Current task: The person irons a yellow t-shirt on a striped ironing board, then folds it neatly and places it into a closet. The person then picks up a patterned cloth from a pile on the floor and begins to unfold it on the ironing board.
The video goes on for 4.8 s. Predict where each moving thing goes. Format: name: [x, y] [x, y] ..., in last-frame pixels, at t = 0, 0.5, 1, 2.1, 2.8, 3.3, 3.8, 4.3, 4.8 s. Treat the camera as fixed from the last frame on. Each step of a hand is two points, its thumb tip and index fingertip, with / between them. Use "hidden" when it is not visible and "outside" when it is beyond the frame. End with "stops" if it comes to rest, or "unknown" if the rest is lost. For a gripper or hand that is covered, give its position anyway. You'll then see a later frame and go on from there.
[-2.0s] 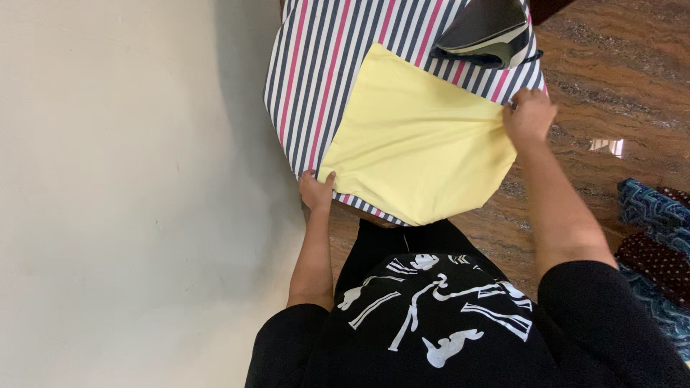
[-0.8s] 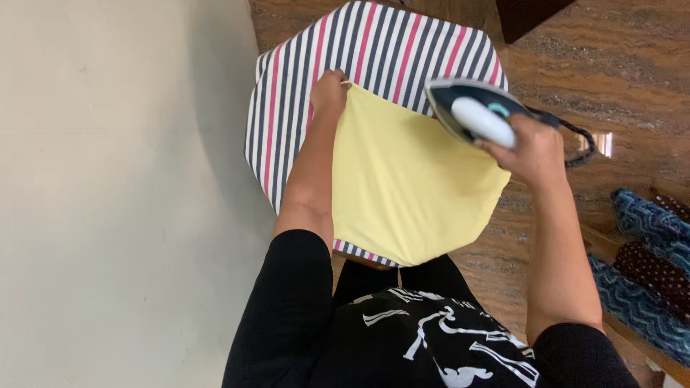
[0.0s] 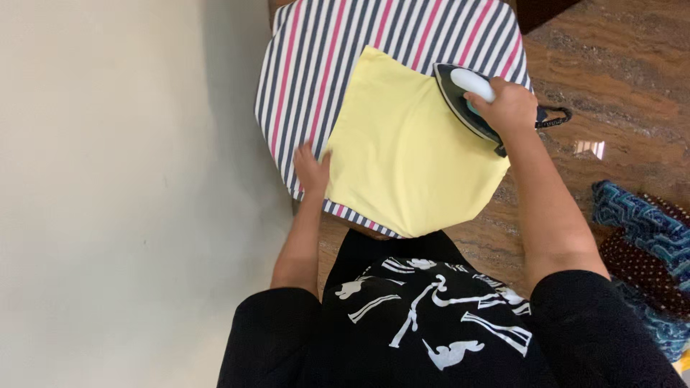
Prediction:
yellow t-shirt: [412, 145] [412, 141] [417, 152] [427, 140] [425, 150] [425, 141] [420, 147] [422, 151] [422, 153]
black and white clothes iron: [472, 102] [449, 160] [431, 116] [392, 176] [452, 91] [446, 196] [509, 107] [437, 108] [439, 115]
left hand: [330, 152]/[310, 141] [332, 185]/[322, 184] [322, 181]/[319, 184] stops
right hand: [465, 101]/[487, 96] [438, 184]/[449, 168] [416, 119]/[430, 97] [369, 181]/[388, 173] [441, 85]/[463, 72] [430, 221]/[438, 201] [500, 102]/[525, 93] [420, 130]/[438, 106] [418, 136]/[432, 114]

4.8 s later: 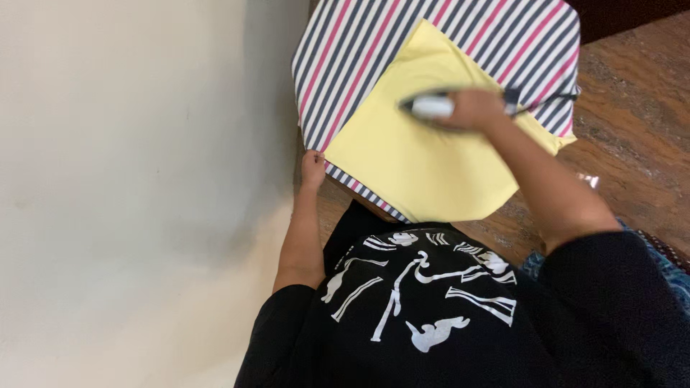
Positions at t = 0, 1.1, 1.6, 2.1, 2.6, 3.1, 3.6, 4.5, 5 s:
yellow t-shirt: [437, 136] [443, 117] [443, 117] [443, 117] [443, 117] [420, 121] [426, 166] [437, 251] [425, 152]
black and white clothes iron: [455, 108] [541, 23] outside [521, 13] [528, 10] [520, 35] stops
left hand: [323, 150]/[321, 153] [340, 166]/[331, 164] [349, 182]/[341, 182] [380, 180]/[379, 181] [388, 179]/[386, 179] [403, 188]/[400, 198] [372, 180]/[374, 182] [296, 116]/[289, 128] [353, 166]/[340, 157]
right hand: [432, 124]/[448, 106] [549, 11]/outside outside/[533, 0] [514, 24]/[540, 9] [515, 34]/[537, 21] [494, 103]/[506, 97] [528, 128]/[524, 135] [594, 161]/[584, 156] [473, 182]/[482, 187]

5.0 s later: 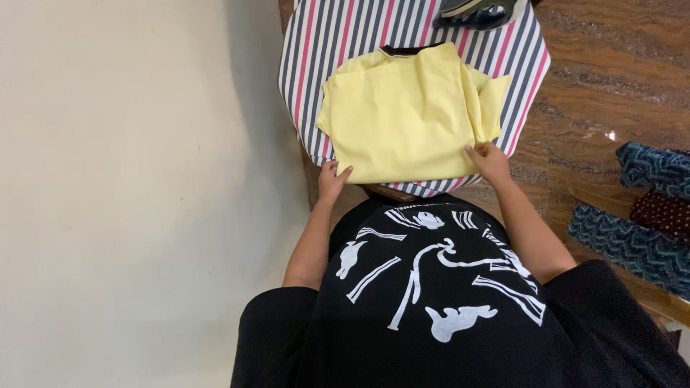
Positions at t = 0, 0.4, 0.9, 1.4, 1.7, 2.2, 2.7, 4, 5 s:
yellow t-shirt: [408, 116] [399, 112] [392, 97] [376, 90] [369, 93] [397, 72] outside hidden hidden
black and white clothes iron: [480, 13] [480, 13] outside outside outside stops
left hand: [351, 166]/[337, 162] [348, 172]/[337, 166] [341, 168]/[333, 164] [343, 168]/[333, 164] [343, 169]/[331, 163] [388, 150]/[389, 145] [498, 105]/[508, 94] outside outside
right hand: [466, 149]/[477, 153] [497, 32]/outside [454, 7]/outside outside [391, 16]/outside [444, 156]/[443, 148] [529, 109]/[521, 99] unknown

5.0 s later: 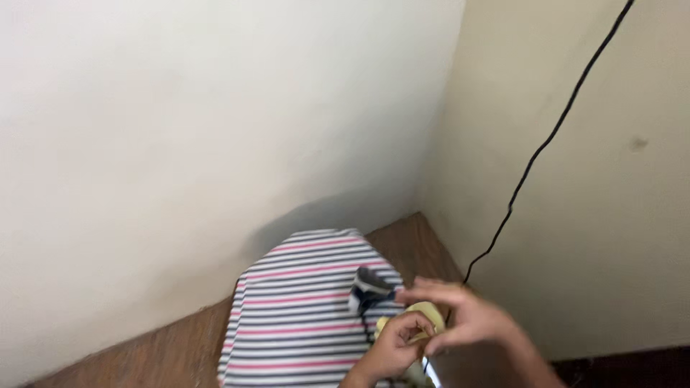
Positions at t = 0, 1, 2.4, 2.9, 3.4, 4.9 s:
yellow t-shirt: [420, 323] [348, 375] [361, 284] [360, 291] [368, 240] [373, 284]
left hand: [433, 342]/[432, 333] [293, 311]/[301, 303] [279, 236]/[287, 238] [274, 237]/[279, 236] [310, 128]/[313, 128] [302, 222]/[308, 217]
right hand: [431, 350]/[404, 297] outside outside outside outside outside

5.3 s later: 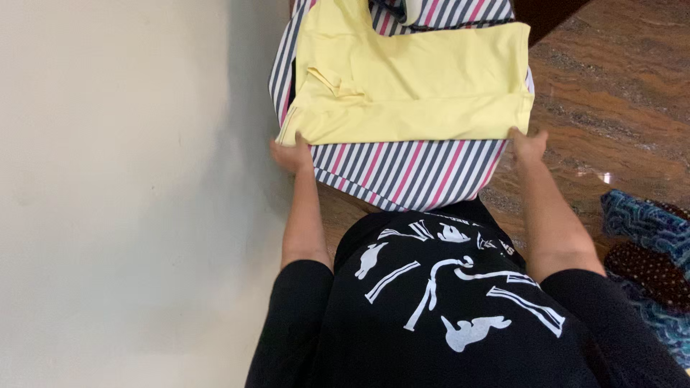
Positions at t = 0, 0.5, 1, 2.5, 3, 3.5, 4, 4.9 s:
yellow t-shirt: [410, 86] [405, 93] [421, 118] [431, 129] [434, 137] [436, 124] [444, 128] [442, 127]
left hand: [300, 130]/[270, 138] [296, 138]/[298, 140] [301, 166]/[297, 167] [345, 180]/[337, 183] [341, 177]/[341, 180] [335, 166]/[329, 162] [374, 108]/[372, 98] [336, 44]/[334, 51]
right hand: [511, 129]/[535, 125] [519, 129]/[520, 131] [526, 162]/[538, 160] [369, 171]/[376, 174] [381, 177]/[378, 184] [377, 175]/[385, 178] [484, 128]/[488, 124] [554, 90]/[565, 92]

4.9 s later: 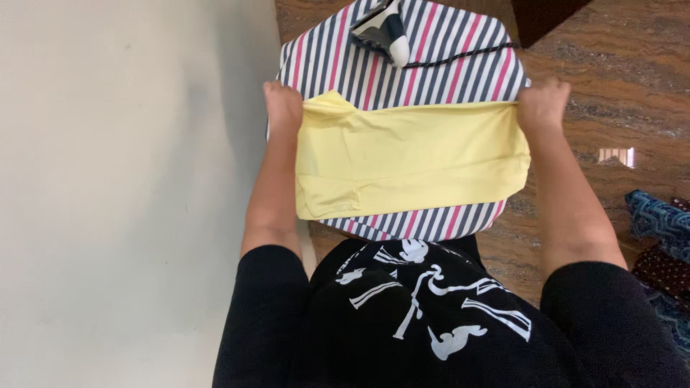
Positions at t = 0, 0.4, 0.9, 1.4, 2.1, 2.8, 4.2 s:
yellow t-shirt: [412, 158] [423, 180] [422, 177] [408, 188] [410, 184] [404, 186] [416, 188]
left hand: [290, 97]/[290, 102] [290, 183]/[295, 178] [309, 222]/[313, 220] [307, 215]/[305, 210] [301, 190]/[298, 191] [298, 186]/[298, 184] [313, 191]/[306, 195]
right hand: [524, 105]/[537, 107] [561, 143]/[557, 143] [553, 170]/[546, 160] [358, 223]/[354, 187] [360, 187]/[364, 167] [354, 153]/[345, 151] [535, 184]/[530, 181]

